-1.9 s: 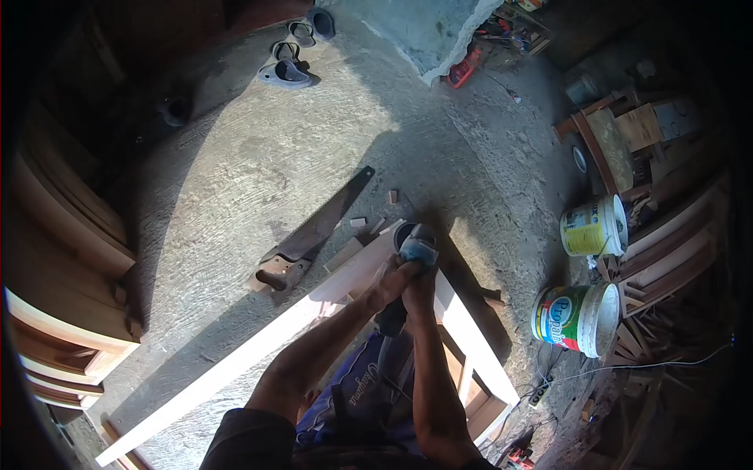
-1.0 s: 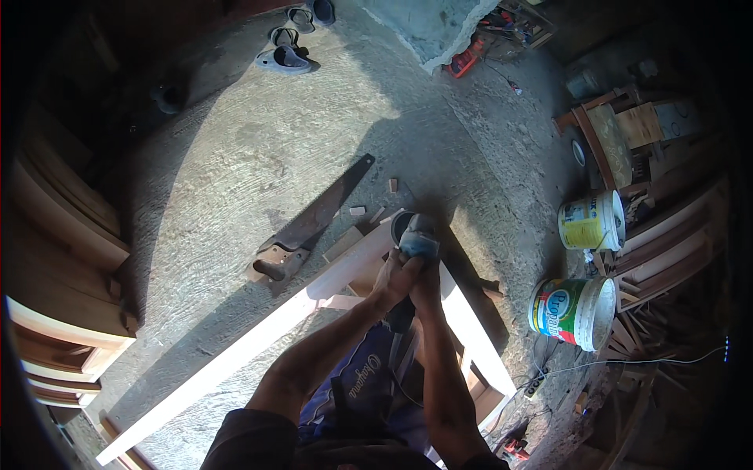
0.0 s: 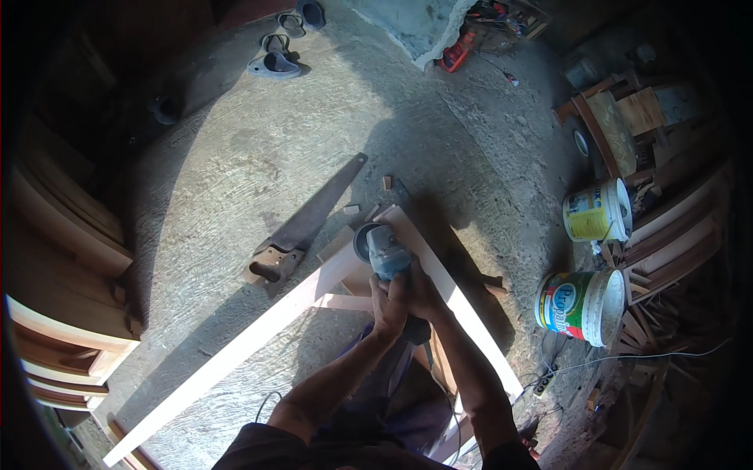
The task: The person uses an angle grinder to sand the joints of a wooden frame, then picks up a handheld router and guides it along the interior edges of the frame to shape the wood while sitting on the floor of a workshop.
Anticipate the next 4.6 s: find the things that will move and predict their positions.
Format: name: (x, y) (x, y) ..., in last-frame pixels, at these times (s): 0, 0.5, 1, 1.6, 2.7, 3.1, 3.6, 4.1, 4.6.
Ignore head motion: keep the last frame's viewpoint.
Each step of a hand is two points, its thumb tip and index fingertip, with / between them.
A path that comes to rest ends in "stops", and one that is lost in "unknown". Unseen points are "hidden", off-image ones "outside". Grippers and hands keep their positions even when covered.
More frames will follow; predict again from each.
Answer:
blue angle grinder: (395, 273) (420, 267) (382, 293) (414, 251) (423, 239) (390, 270) (412, 249) (470, 293) (446, 325)
left hand: (399, 274)/(395, 271) (424, 266)/(417, 267) (385, 298)/(381, 292) (417, 246)/(413, 245) (427, 233)/(425, 234) (391, 272)/(388, 264) (421, 249)/(422, 243) (387, 258)/(393, 225) (265, 305)/(258, 309)
right hand: (382, 287)/(409, 251) (404, 274)/(429, 246) (373, 310)/(390, 264) (400, 256)/(422, 233) (409, 238)/(427, 219) (379, 281)/(401, 253) (405, 255)/(425, 232) (462, 289)/(477, 276) (437, 315)/(461, 307)

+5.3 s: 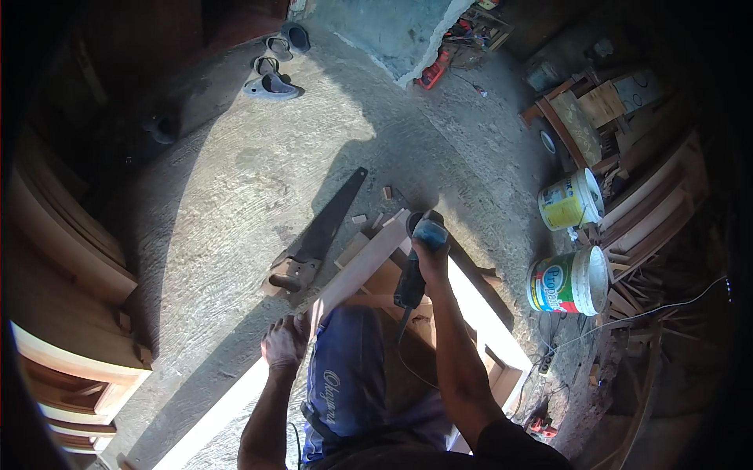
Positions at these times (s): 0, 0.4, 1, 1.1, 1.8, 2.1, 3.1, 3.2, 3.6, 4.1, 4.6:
blue angle grinder: (421, 250) (428, 258) (499, 359) (498, 356) (495, 357) (461, 310) (395, 297) (384, 304) (412, 281) (438, 240) (435, 247)
left hand: (299, 316)/(293, 326) (297, 314)/(291, 323) (296, 307)/(286, 306) (280, 298)/(273, 296) (275, 299)/(267, 301) (282, 304)/(275, 309) (311, 310)/(309, 321) (268, 316)/(270, 324) (274, 312)/(273, 319) (276, 312)/(275, 321) (318, 294)/(309, 301)
right hand: (411, 240)/(432, 231) (419, 248)/(440, 243) (506, 349)/(506, 349) (498, 346)/(506, 345) (498, 348)/(505, 342) (455, 302)/(468, 291) (387, 314)/(393, 267) (377, 322)/(380, 277) (400, 290)/(412, 246) (427, 239)/(438, 221) (424, 248)/(433, 221)

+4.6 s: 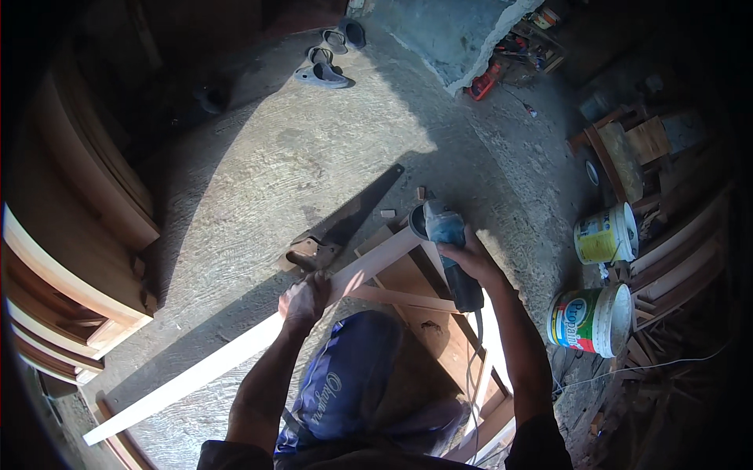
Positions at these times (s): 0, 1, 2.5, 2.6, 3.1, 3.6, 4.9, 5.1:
blue angle grinder: (453, 250) (472, 233) (536, 435) (527, 445) outside outside outside (473, 465)
left hand: (326, 277)/(316, 283) (318, 277)/(311, 282) (267, 246)/(271, 231) (268, 247)/(267, 234) (478, 451)/(492, 439) outside (470, 455)/(490, 442) (441, 459)/(472, 445)
right hand: (440, 248)/(456, 225) (467, 212)/(459, 225) (541, 425)/(527, 422) (531, 437)/(516, 433) outside outside outside (449, 466)/(463, 469)

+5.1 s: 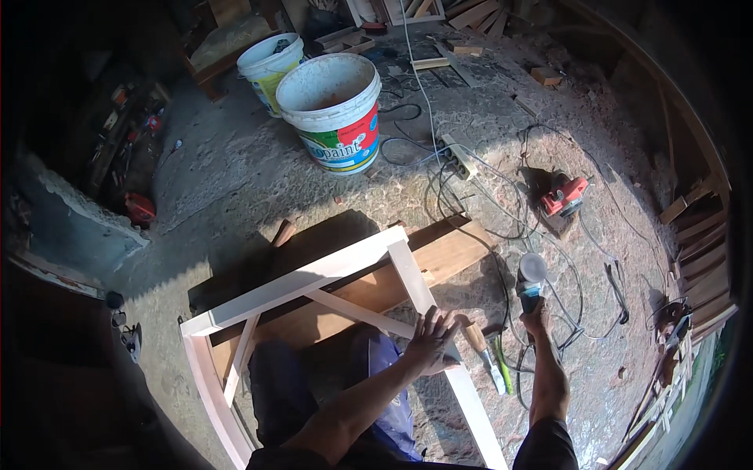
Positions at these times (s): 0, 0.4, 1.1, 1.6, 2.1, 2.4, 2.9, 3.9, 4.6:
blue angle grinder: (531, 291) (544, 298) stops
left hand: (456, 366)/(458, 321) (464, 372)/(468, 325) (344, 336)/(333, 313) (220, 334)/(204, 323) (217, 339)/(198, 328) (265, 398)/(262, 395) (195, 432)/(208, 437) (144, 230)/(151, 239) (141, 165)/(145, 179)
right hand: (525, 315)/(542, 294) (526, 316)/(552, 300) (406, 253)/(409, 227) (443, 316)/(450, 286) (451, 324)/(455, 295) (446, 368)/(464, 362) outside (327, 333)/(329, 338) (261, 154)/(268, 162)

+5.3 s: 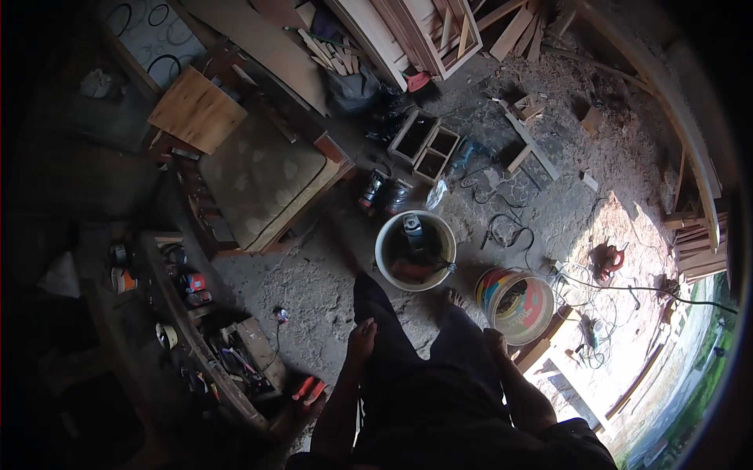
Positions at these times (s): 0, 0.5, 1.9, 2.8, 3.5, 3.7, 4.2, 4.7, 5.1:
handheld router with wooden base and cord: (394, 196) (394, 196) (346, 224) (356, 330) (397, 404) (396, 433) (403, 404) (383, 404) (379, 446)
left hand: (373, 324)/(373, 320) (355, 255)/(354, 257) (334, 242)/(352, 236) (338, 360)/(378, 344) (367, 420)/(398, 404) (359, 442)/(394, 434) (374, 439)/(403, 414) (365, 412)/(386, 400) (357, 448)/(388, 437)
right hand: (480, 335)/(482, 336) (405, 339)/(427, 327) (389, 309)/(400, 302) (446, 350)/(449, 324) (435, 431)/(434, 408) (464, 432)/(461, 418) (432, 420)/(437, 398) (461, 464)/(476, 453) (490, 442)/(487, 416)

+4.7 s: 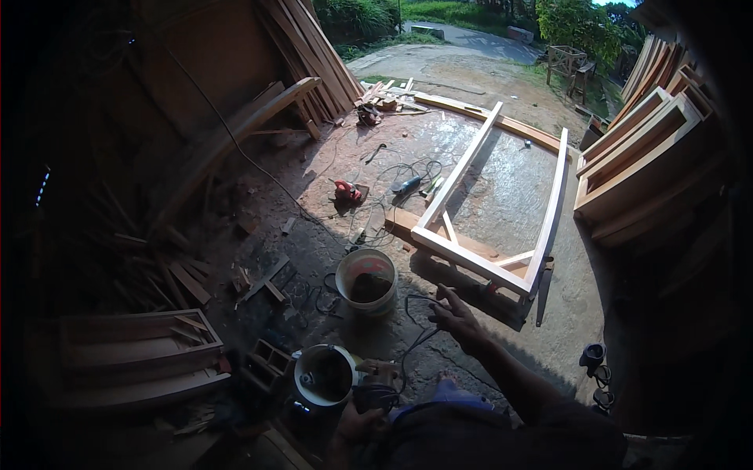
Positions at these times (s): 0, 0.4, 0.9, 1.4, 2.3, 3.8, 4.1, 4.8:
handheld router with wooden base and cord: (374, 398) (390, 400) (412, 407) (378, 397) (368, 413) (405, 410) (391, 406) (399, 414)
left hand: (381, 413)/(380, 396) (386, 420)/(392, 392) (405, 429)/(401, 391) (380, 414)/(377, 387) (372, 421)/(362, 408) (407, 429)/(375, 383) (395, 420)/(376, 393) (408, 429)/(369, 387)
right hand: (436, 307)/(438, 292) (371, 302)/(346, 316) (363, 377)/(368, 398) (394, 351)/(385, 347) (428, 300)/(428, 285) (422, 280)/(415, 266) (488, 259)/(483, 251) (379, 351)/(361, 350)

